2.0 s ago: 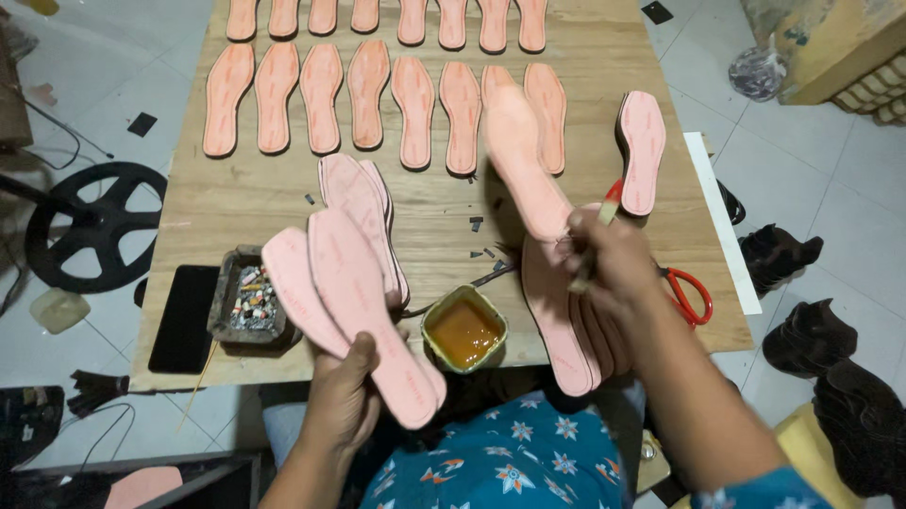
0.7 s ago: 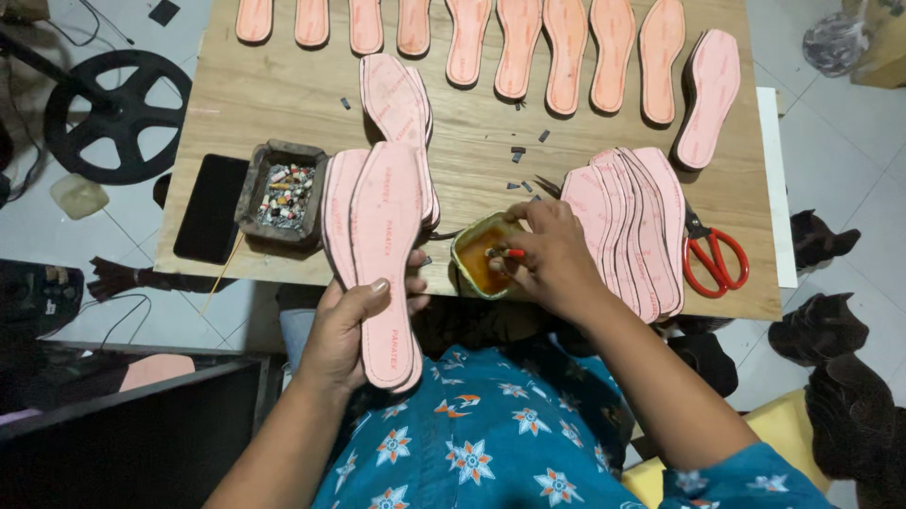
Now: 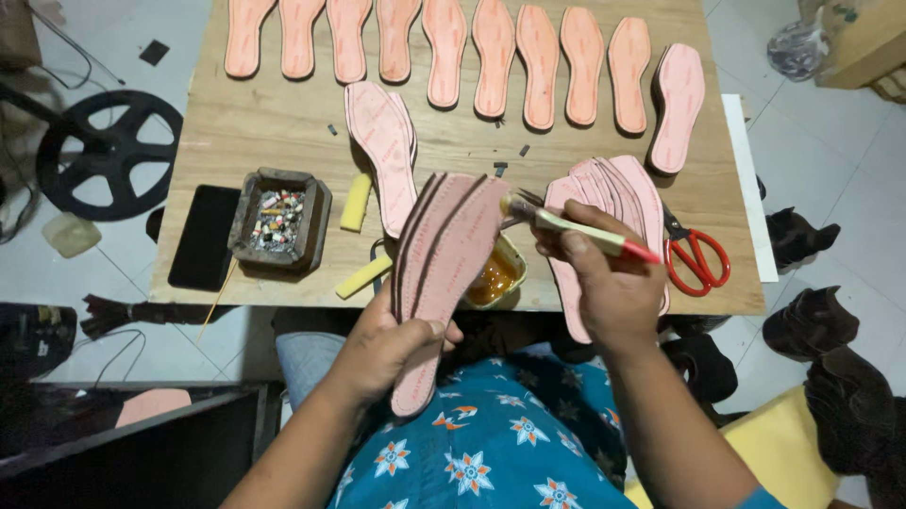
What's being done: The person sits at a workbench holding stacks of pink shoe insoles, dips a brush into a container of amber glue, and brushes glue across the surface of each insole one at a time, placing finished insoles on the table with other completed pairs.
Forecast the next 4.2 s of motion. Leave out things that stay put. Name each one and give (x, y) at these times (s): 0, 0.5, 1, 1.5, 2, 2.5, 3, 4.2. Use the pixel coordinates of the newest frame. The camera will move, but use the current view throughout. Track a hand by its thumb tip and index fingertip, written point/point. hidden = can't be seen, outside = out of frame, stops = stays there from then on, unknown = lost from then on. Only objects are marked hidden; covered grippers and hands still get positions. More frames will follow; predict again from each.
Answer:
glue brush with red-tipped handle: (580, 230) (571, 208) (548, 243) (500, 263) (580, 246) (544, 234) (480, 342) (527, 259)
pink shoe insole: (446, 283) (443, 285) (435, 288) (398, 269) (439, 286) (451, 290) (440, 258) (415, 278)
left hand: (434, 325)/(441, 284) (433, 325)/(440, 283) (416, 327)/(436, 295) (379, 293)/(410, 252) (419, 319)/(436, 262) (441, 324)/(446, 255) (411, 266)/(432, 240) (393, 300)/(399, 242)
right hand: (572, 239)/(571, 208) (565, 208)/(562, 191) (533, 254)/(523, 235) (492, 271)/(494, 255) (567, 252)/(560, 238) (529, 240)/(525, 221) (468, 360)/(461, 339) (512, 272)/(510, 253)

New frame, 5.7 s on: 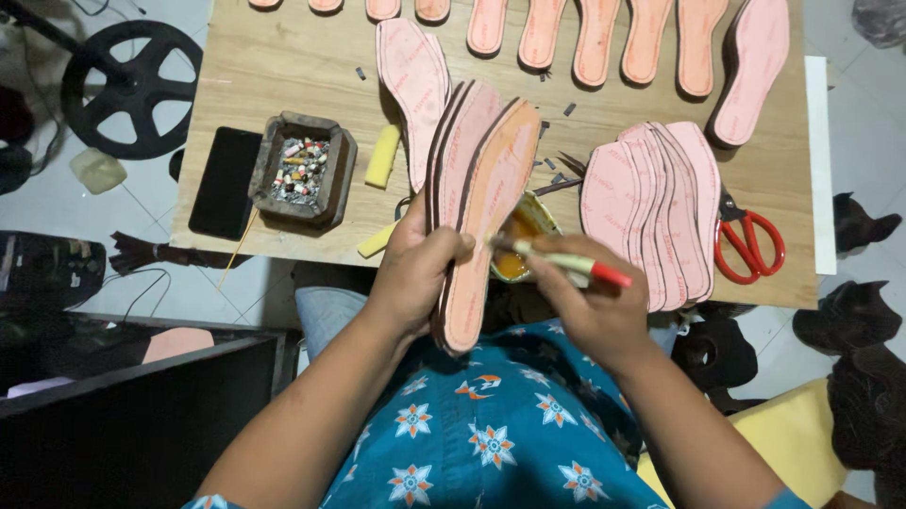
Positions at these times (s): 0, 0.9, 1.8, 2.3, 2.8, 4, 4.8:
glue brush with red-tipped handle: (559, 260) (542, 241) (506, 368) (557, 241) (621, 182) (596, 227) (596, 227)
pink shoe insole: (488, 219) (473, 247) (462, 198) (468, 226) (461, 253) (476, 174) (692, 41)
pink shoe insole: hidden hidden hidden hidden hidden (412, 181) (339, 233)
left hand: (464, 242)/(476, 183) (446, 267)/(469, 214) (432, 218)/(445, 162) (432, 241)/(453, 187) (421, 269)/(450, 207) (477, 241)/(471, 201) (359, 240)/(356, 219)
right hand: (541, 272)/(542, 252) (528, 237)/(527, 217) (473, 367)/(468, 344) (532, 252)/(534, 231) (610, 179)/(613, 162) (548, 295)/(561, 236) (732, 100)/(748, 81)

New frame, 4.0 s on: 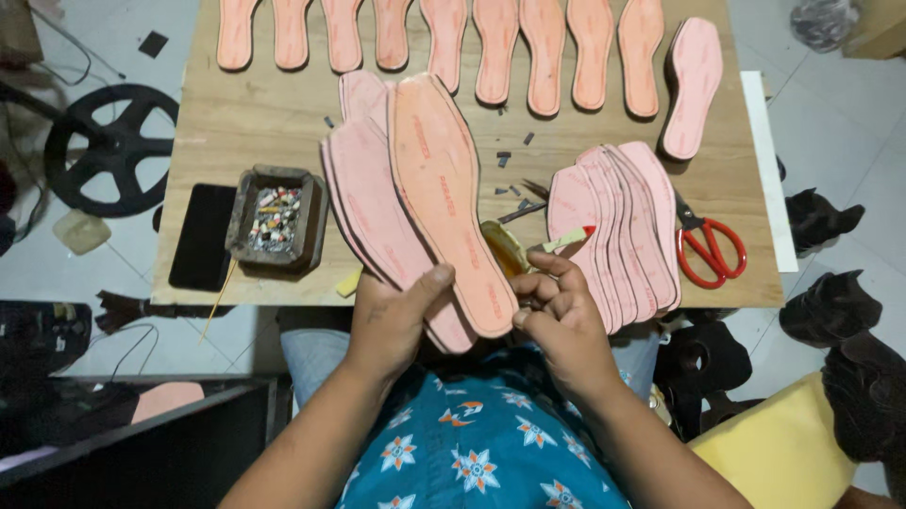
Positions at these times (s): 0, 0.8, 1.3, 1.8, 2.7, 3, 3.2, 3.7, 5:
glue brush with red-tipped handle: (561, 242) (561, 242) (561, 242) (561, 242) (550, 245) (566, 233) (581, 239) (493, 259) (571, 239)
pink shoe insole: (446, 205) (640, 62) outside outside stops
pink shoe insole: (379, 219) (319, 273) (270, 245) (262, 244) (374, 297) (367, 301) (386, 296) (386, 303) (444, 297)
pink shoe insole: hidden hidden hidden hidden (328, 259) (321, 270) (348, 264) (349, 268) (421, 251)
left hand: (446, 271)/(438, 233) (339, 278)/(335, 257) (357, 259)/(347, 243) (356, 261)/(344, 243) (376, 316)/(395, 281) (361, 315)/(384, 280) (380, 311)/(407, 278) (374, 312)/(405, 278) (437, 329)/(448, 272)
right hand: (523, 316)/(530, 258) (677, 117)/(690, 98) outside outside (561, 227)/(539, 241) (576, 216)/(550, 231) (598, 213)/(570, 232) (490, 262)/(489, 243) (551, 228)/(552, 209)

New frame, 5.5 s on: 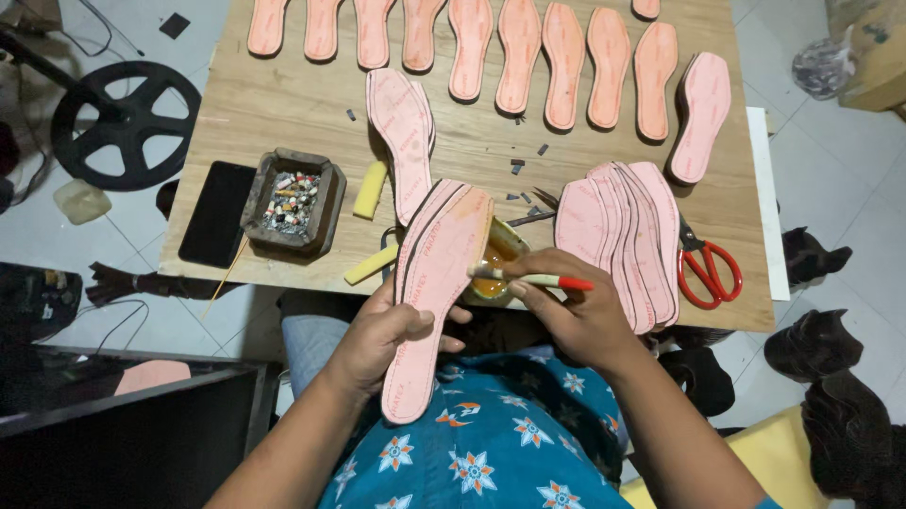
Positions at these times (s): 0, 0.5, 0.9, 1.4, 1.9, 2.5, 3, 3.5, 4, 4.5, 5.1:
glue brush with red-tipped handle: (532, 279) (509, 247) (573, 260) (550, 272) (587, 244) (523, 300) (521, 317) (509, 255) (573, 275) (575, 222) (496, 332)
pink shoe insole: (436, 297) (396, 296) (422, 285) (449, 275) (441, 260) (458, 249) (449, 219) (404, 228) (442, 261) (473, 282) (451, 250)
pink shoe insole: (416, 247) (370, 248) (398, 236) (425, 223) (417, 208) (437, 200) (421, 172) (363, 180) (421, 207) (460, 226) (434, 191)
left hand: (426, 314)/(447, 269) (383, 312)/(407, 266) (407, 324)/(425, 243) (438, 312)/(455, 243) (436, 287)/(438, 218) (450, 260)/(454, 206) (434, 234)/(436, 173) (392, 240)/(394, 183) (419, 289)/(417, 194) (449, 310)/(455, 209) (421, 256)/(428, 189)
right hand: (520, 288)/(513, 270) (495, 256)/(510, 208) (557, 262)/(546, 260) (528, 277)/(527, 269) (565, 246)/(567, 225) (507, 304)/(501, 289) (501, 331)/(495, 312) (496, 266)/(505, 249) (556, 280)/(548, 274) (557, 230)/(561, 207) (477, 346)/(472, 323)

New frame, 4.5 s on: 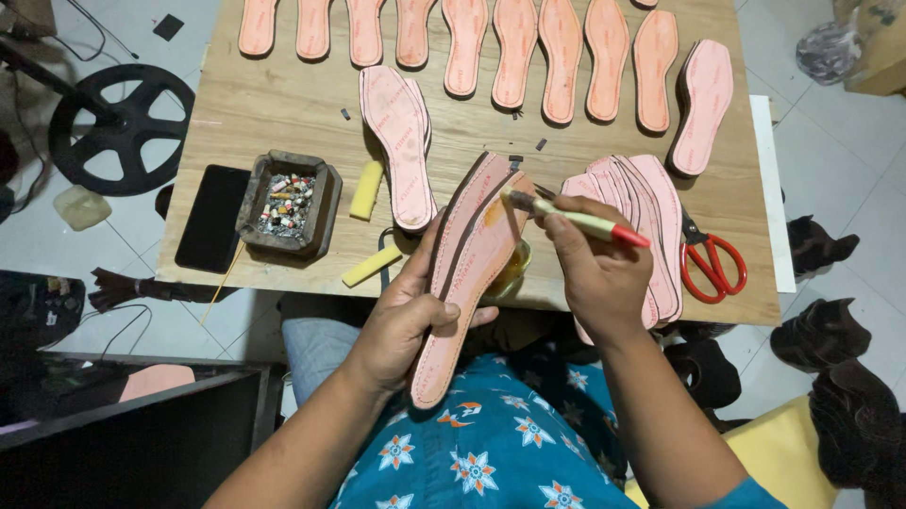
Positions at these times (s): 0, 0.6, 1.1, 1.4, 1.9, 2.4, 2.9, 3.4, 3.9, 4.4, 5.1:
glue brush with red-tipped handle: (575, 219) (490, 332) (514, 356) (532, 252) (535, 242) (520, 266) (510, 259) (585, 221) (572, 257) (497, 349) (568, 266)
pink shoe insole: (471, 283) (447, 250) (431, 236) (454, 260) (447, 278) (432, 285) (432, 295) (428, 291) (429, 287) (428, 229) (440, 252)
pink shoe insole: (457, 226) (430, 190) (404, 183) (436, 200) (431, 221) (416, 224) (426, 234) (414, 229) (412, 231) (390, 179) (391, 241)
left hand: (447, 313)/(452, 209) (418, 258)/(424, 188) (411, 255)/(405, 172) (428, 287)/(435, 197) (418, 298)/(434, 208) (401, 302)/(423, 224) (404, 313)/(429, 229) (392, 308)/(416, 229) (394, 301)/(414, 227) (400, 249)/(392, 168) (415, 278)/(416, 222)
right hand: (556, 228)/(560, 205) (477, 348)/(471, 325) (495, 376)/(490, 349) (509, 264)/(512, 248) (505, 246)/(506, 232) (502, 265)/(505, 249) (491, 260)/(493, 241) (566, 229)/(570, 212) (555, 262)/(553, 242) (481, 360)/(479, 337) (568, 268)/(552, 285)

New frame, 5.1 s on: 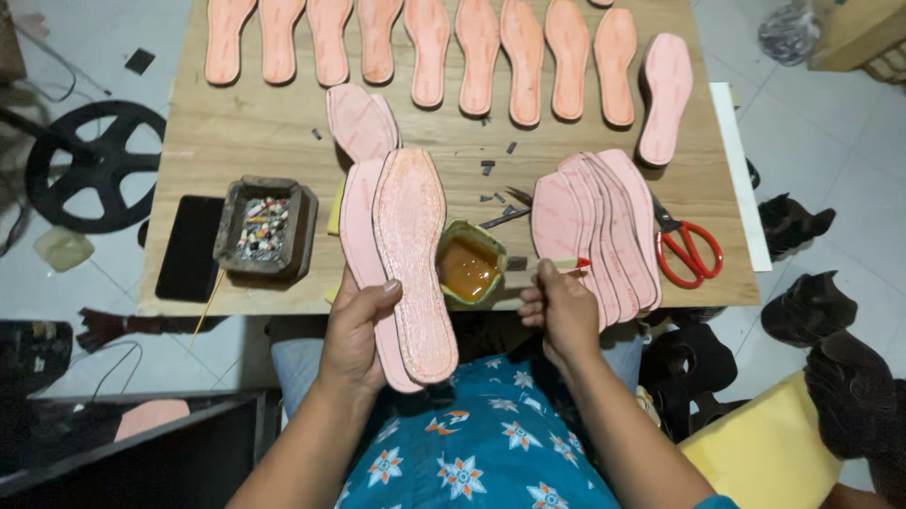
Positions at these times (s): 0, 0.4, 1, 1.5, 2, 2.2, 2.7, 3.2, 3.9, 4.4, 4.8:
pink shoe insole: (416, 262) (435, 270) (447, 228) (584, 193) (678, 99) (679, 46) outside outside stops
pink shoe insole: (368, 254) (387, 251) (396, 242) (367, 177) (377, 135) (376, 144) (373, 156) (375, 161) (384, 141) (388, 133) (343, 112)
small stack of pink insoles: (664, 98) (664, 98) (664, 98) (664, 98) (664, 98) (664, 98) (664, 98) (664, 98) (666, 93) (712, 149) (681, 232)
left hand: (394, 289)/(392, 234) (417, 289)/(411, 240) (438, 270)/(412, 218) (362, 173)/(340, 143) (375, 116)/(356, 100) (377, 127)/(354, 113) (372, 141)/(350, 125) (373, 143)/(349, 130) (385, 126)/(358, 114) (388, 102)/(370, 82) (324, 91)/(359, 87)
right hand: (549, 266)/(536, 284) (542, 274)/(542, 276) (507, 335)/(492, 311) (630, 291)/(623, 267) (713, 165)/(703, 149) (708, 81)/(695, 85) (671, 1)/outside (670, 3)/outside (622, 157)/(697, 119) (682, 214)/(691, 195) (652, 282)/(717, 255)

